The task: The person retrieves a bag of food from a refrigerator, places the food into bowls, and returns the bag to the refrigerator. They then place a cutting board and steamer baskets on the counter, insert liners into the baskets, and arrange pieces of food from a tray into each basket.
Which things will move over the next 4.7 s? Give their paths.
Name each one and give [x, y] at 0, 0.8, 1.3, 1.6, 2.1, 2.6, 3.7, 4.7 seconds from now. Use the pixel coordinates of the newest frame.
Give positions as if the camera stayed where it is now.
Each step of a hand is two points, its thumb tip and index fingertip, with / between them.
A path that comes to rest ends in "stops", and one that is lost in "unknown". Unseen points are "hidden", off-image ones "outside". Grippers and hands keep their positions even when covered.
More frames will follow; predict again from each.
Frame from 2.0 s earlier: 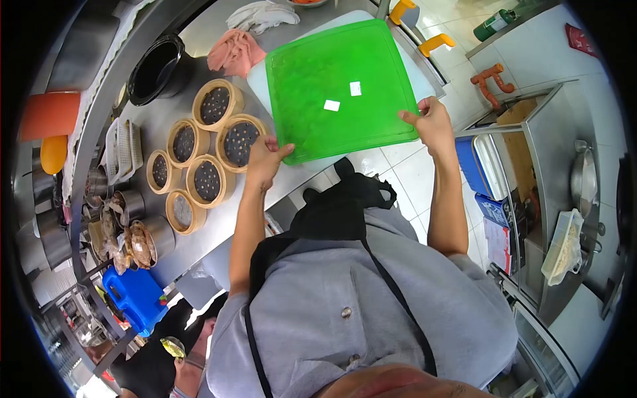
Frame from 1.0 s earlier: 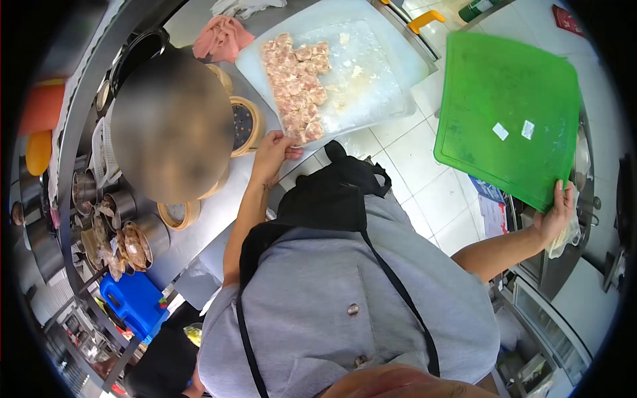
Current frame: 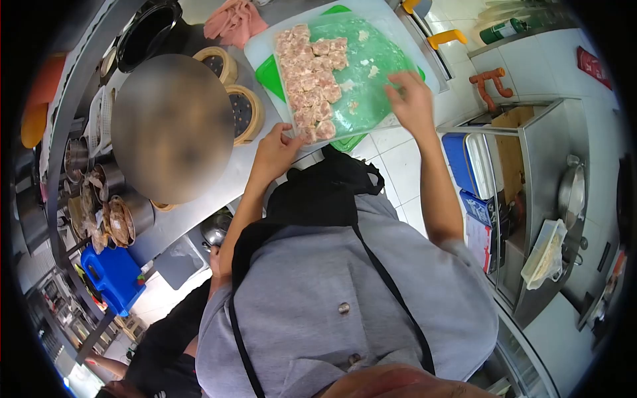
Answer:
clear plastic dumpling tray: [343, 76] [341, 74] [327, 75] [327, 75] [327, 75] [327, 75] [327, 75] [336, 75]
pork dumpling: hidden hidden [269, 125] [246, 158] [226, 139] [218, 116] stops
pork dumpling: hidden hidden [238, 109] [233, 139] [224, 137] [228, 99] stops
pork dumpling: hidden hidden [262, 106] [249, 139] [230, 131] hidden [238, 111] [238, 110]
left hand: [302, 139]/[292, 133] [306, 130]/[298, 124] [239, 104]/[247, 97] [214, 139]/[230, 136] [203, 154]/[205, 137] [214, 129]/[204, 117] [181, 120]/[193, 115] [309, 122]/[287, 100]
right hand: [388, 90]/[391, 76] [342, 56]/[328, 33] [272, 123]/[245, 94] [234, 134]/[224, 119] [225, 149]/[215, 129] [227, 110]/[215, 96] [240, 115]/[227, 106] [303, 61]/[322, 70]

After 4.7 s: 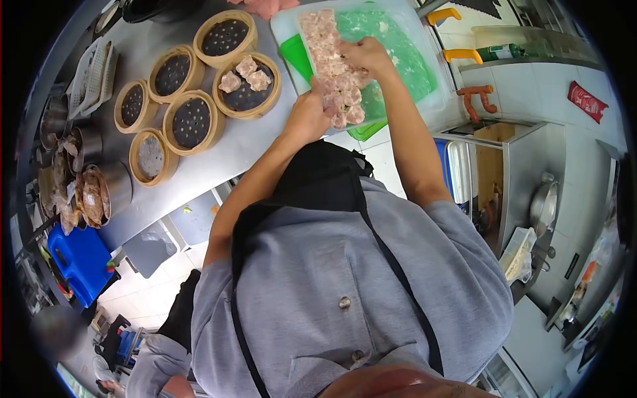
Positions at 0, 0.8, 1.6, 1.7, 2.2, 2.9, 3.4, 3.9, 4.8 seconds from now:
pork dumpling: hidden hidden [325, 45] [309, 65] [248, 95] [242, 95] stops
pork dumpling: hidden hidden [309, 67] [287, 84] [217, 143] [211, 149] hidden hidden [175, 124]
pork dumpling: hidden hidden [313, 53] [296, 75] [222, 136] [225, 135] hidden hidden [183, 107]
left hand: [335, 106]/[313, 79] [335, 112]/[310, 84] [331, 78]/[302, 40] [305, 92]/[290, 61] [232, 141]/[218, 136] [222, 154]/[205, 132] [181, 145]/[165, 143] [180, 130]/[166, 120] [315, 45]/[304, 41]
right hand: [336, 45]/[350, 58] [338, 66]/[356, 49] [321, 66]/[326, 37] [306, 86]/[301, 51] [247, 108]/[233, 88] [229, 149]/[210, 137] [195, 125]/[182, 116] [184, 114]/[167, 114] [317, 13]/[325, 19]

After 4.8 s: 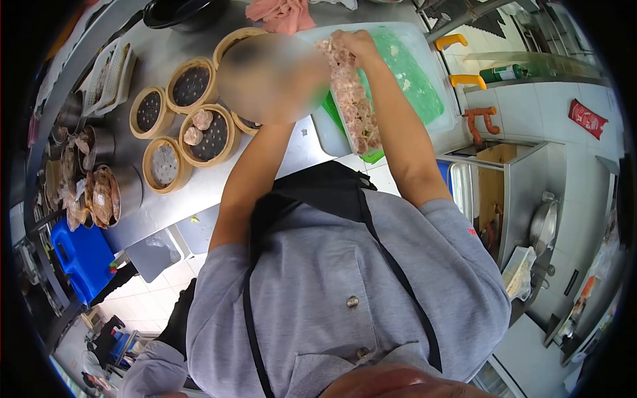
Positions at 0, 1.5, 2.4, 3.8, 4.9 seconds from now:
clear plastic dumpling tray: [388, 86] [387, 99] [381, 101] stops
pork dumpling: hidden [361, 83] [360, 85] [216, 127] [215, 126]
pork dumpling: hidden hidden [324, 64] [206, 142] [204, 141]
left hand: [330, 69]/[320, 64] [317, 46]/[339, 43] [318, 58]/[327, 56] [209, 151]/[193, 139] [208, 142]/[195, 138]
right hand: [334, 36]/[340, 43] [350, 93]/[353, 81] [348, 93]/[349, 80] [223, 132]/[208, 122] [345, 59]/[345, 51]

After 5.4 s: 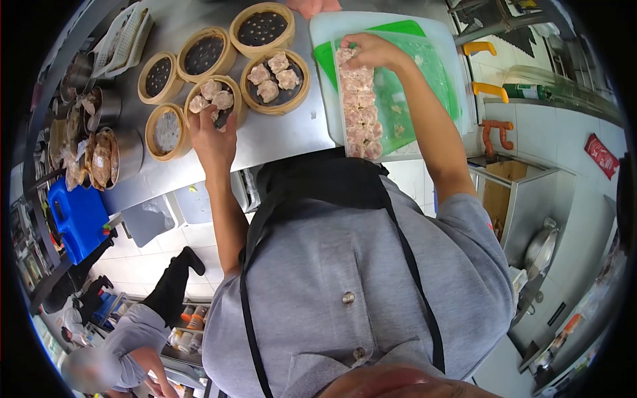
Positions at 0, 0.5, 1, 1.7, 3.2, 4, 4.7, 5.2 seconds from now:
pork dumpling: [345, 57] [340, 50] [259, 104] [251, 21] stops
pork dumpling: [360, 55] [359, 52] [285, 94] [262, 15] stops
pork dumpling: hidden hidden hidden hidden [369, 70] [364, 40] [245, 45] [252, 26]
pork dumpling: hidden hidden hidden hidden [386, 72] [386, 49] [297, 27] [266, 24]
left hand: [231, 115]/[215, 107] [270, 100]/[255, 80] [259, 110]/[259, 91] [253, 27]/[248, 12] [364, 81]/[368, 63] [366, 54]/[368, 28] [247, 40]/[249, 29] [259, 30]/[256, 22]
right hand: [345, 68]/[343, 50] [343, 60]/[340, 42] [284, 104]/[274, 87] [270, 16]/[261, 8] [384, 84]/[382, 67] [383, 52]/[383, 39] [299, 36]/[300, 22] [273, 28]/[263, 14]

